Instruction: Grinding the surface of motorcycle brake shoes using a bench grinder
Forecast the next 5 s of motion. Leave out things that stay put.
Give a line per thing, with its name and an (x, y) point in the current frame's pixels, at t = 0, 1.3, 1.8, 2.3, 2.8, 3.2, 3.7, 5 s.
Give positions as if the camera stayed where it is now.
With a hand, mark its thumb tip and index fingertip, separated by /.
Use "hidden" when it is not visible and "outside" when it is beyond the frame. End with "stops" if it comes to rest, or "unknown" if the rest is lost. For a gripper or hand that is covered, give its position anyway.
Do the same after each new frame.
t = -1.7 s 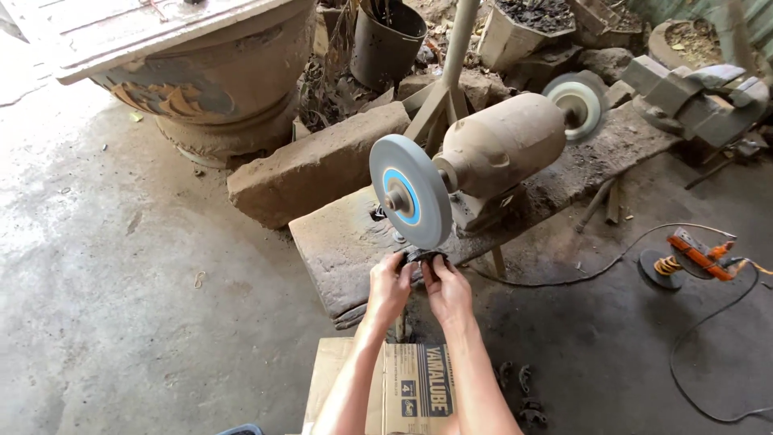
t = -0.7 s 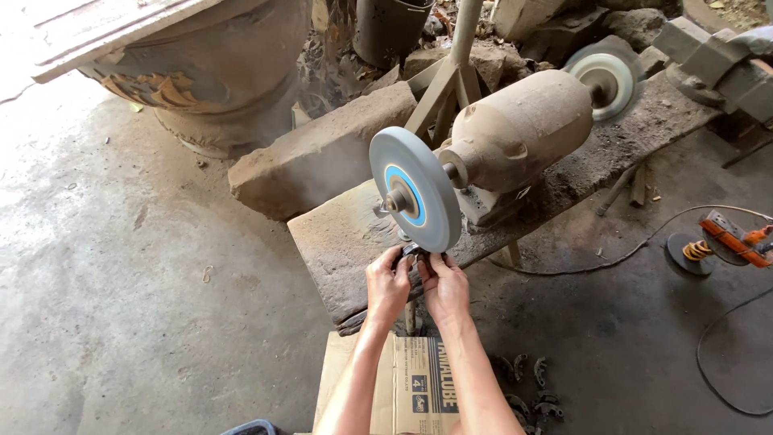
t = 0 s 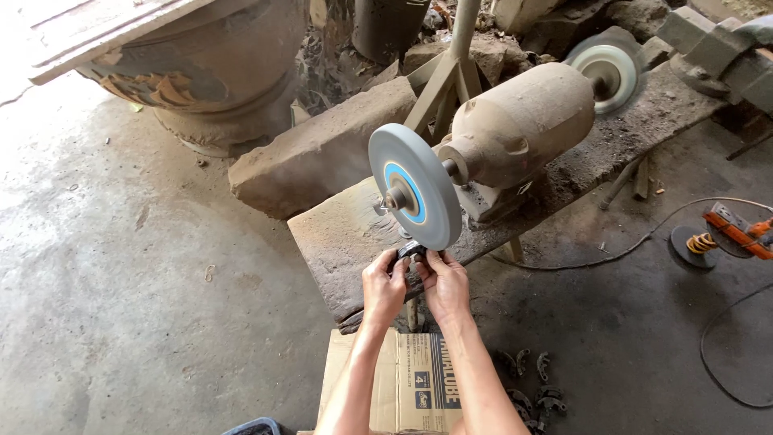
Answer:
left hand: (407, 259)/(407, 256) (412, 269)/(412, 265) (411, 268)/(414, 264) (420, 264)/(419, 260) (402, 274)/(403, 266) (399, 276)/(400, 268) (399, 273)/(401, 263) (414, 268)/(417, 261)
right hand: (431, 246)/(431, 245) (430, 249)/(430, 247) (432, 247)/(429, 248) (441, 245)/(440, 244) (422, 253)/(422, 251) (416, 251)/(418, 252) (417, 251)/(417, 254) (438, 252)/(438, 253)

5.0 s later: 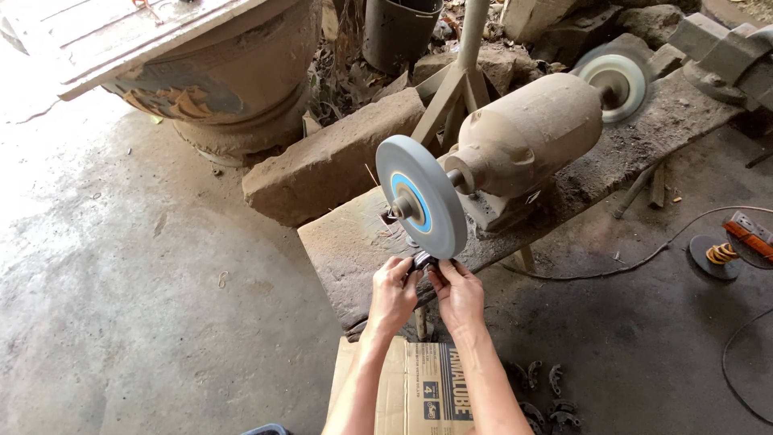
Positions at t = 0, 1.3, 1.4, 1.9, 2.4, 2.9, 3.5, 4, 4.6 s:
curved metal brake shoe: (422, 260) (421, 258) (419, 259) (425, 258) (428, 252) (417, 257) (358, 332) (262, 395) (276, 430)
left hand: (419, 272)/(422, 265) (417, 273)/(422, 278) (417, 278)/(421, 285) (410, 272)/(409, 260) (419, 260)/(416, 251) (403, 274)/(401, 266) (361, 363)/(361, 338) (275, 415)/(269, 401) outside
right hand: (443, 257)/(444, 258) (439, 254)/(441, 254) (432, 253)/(435, 252) (443, 259)/(443, 257) (450, 254)/(448, 254) (432, 254)/(431, 255) (365, 319)/(360, 324) (376, 318)/(373, 315) (363, 319)/(358, 306)

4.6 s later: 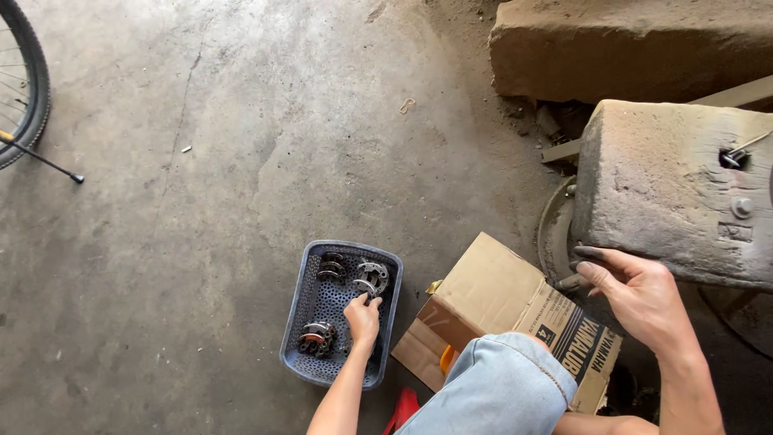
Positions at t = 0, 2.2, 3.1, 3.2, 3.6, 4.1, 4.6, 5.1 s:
curved metal brake shoe: hidden (720, 400) (749, 265) (750, 260) (751, 252) (755, 252) stops
left hand: (378, 302)/(368, 297) (462, 248)/(473, 232) (745, 264)/(742, 259) (744, 261)/(742, 258) (766, 257)/(757, 257) (772, 260)/(768, 261) (771, 257)/(771, 258) outside
right hand: (584, 272)/(579, 252) (737, 403)/(716, 403) (767, 275)/(752, 272) (769, 272)/(753, 269) outside/(761, 266) outside/(770, 265) outside outside

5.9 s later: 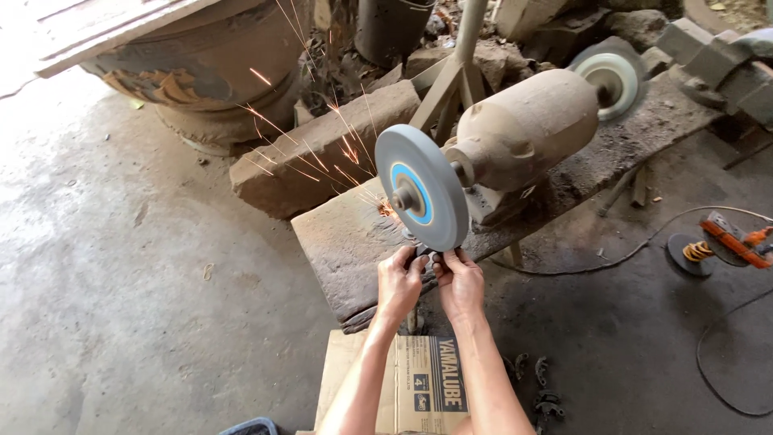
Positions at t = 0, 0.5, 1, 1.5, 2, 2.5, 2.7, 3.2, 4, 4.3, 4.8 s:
curved metal brake shoe: (426, 251) (414, 253) (420, 257) (420, 255) (417, 255) (418, 256) (423, 257) (426, 254) (419, 254) (410, 250) (410, 252)
left hand: (425, 257)/(424, 258) (417, 260)/(415, 261) (417, 271)/(416, 265) (419, 264)/(420, 257) (418, 261)/(418, 255) (414, 270)/(415, 265) (423, 270)/(424, 267) (425, 261)/(425, 258) (412, 272)/(415, 267) (403, 273)/(405, 265) (404, 269)/(406, 259)
right hand: (447, 245)/(446, 245) (438, 248)/(438, 247) (439, 251)/(438, 248) (439, 249)/(438, 248) (439, 249)/(440, 250) (436, 251)/(434, 248) (441, 246)/(440, 247) (443, 245)/(442, 247) (433, 252)/(434, 252) (421, 250)/(422, 252) (422, 250)/(423, 253)

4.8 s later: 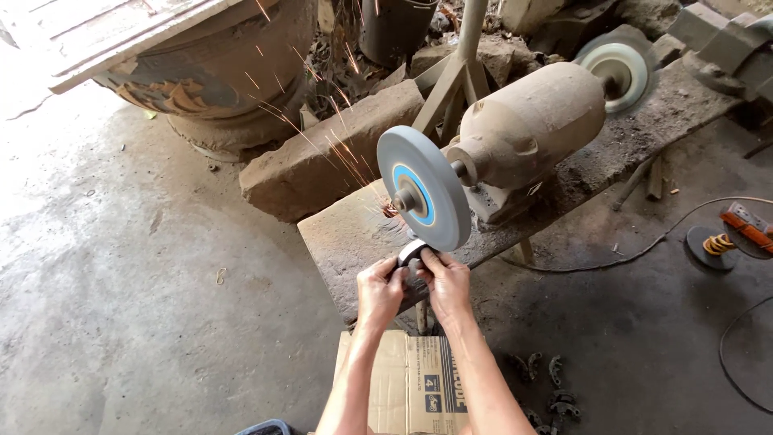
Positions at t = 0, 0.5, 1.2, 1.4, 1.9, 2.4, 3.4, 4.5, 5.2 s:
right hand: (424, 249)/(425, 252) (429, 250)/(428, 251) (432, 248)/(433, 251) (430, 249)/(432, 252) (428, 249)/(428, 250) (425, 252)/(424, 252) (422, 251)/(420, 252) (430, 250)/(430, 251) (442, 252)/(442, 253)

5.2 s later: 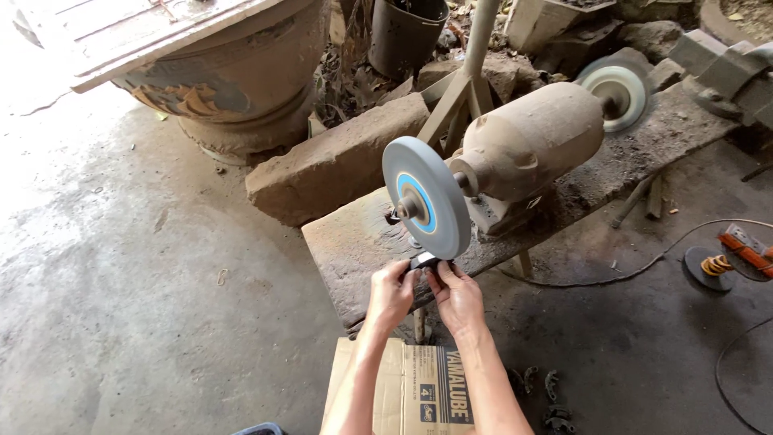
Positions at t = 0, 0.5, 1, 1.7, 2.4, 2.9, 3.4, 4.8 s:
curved metal brake shoe: (422, 260) (425, 255) (420, 258) (443, 257) (424, 260) (428, 258) (434, 254) (370, 311)
left hand: (418, 272)/(418, 267) (424, 264)/(424, 263) (420, 272)/(419, 273) (426, 262)/(429, 267) (420, 281)/(425, 284) (416, 274)/(415, 264) (424, 261)/(423, 252) (370, 345)/(372, 320)
right hand: (443, 259)/(442, 260) (449, 252)/(447, 252) (440, 253)/(439, 251) (455, 257)/(453, 259) (434, 255)/(436, 256) (440, 259)/(440, 258) (454, 255)/(452, 255) (379, 303)/(371, 300)

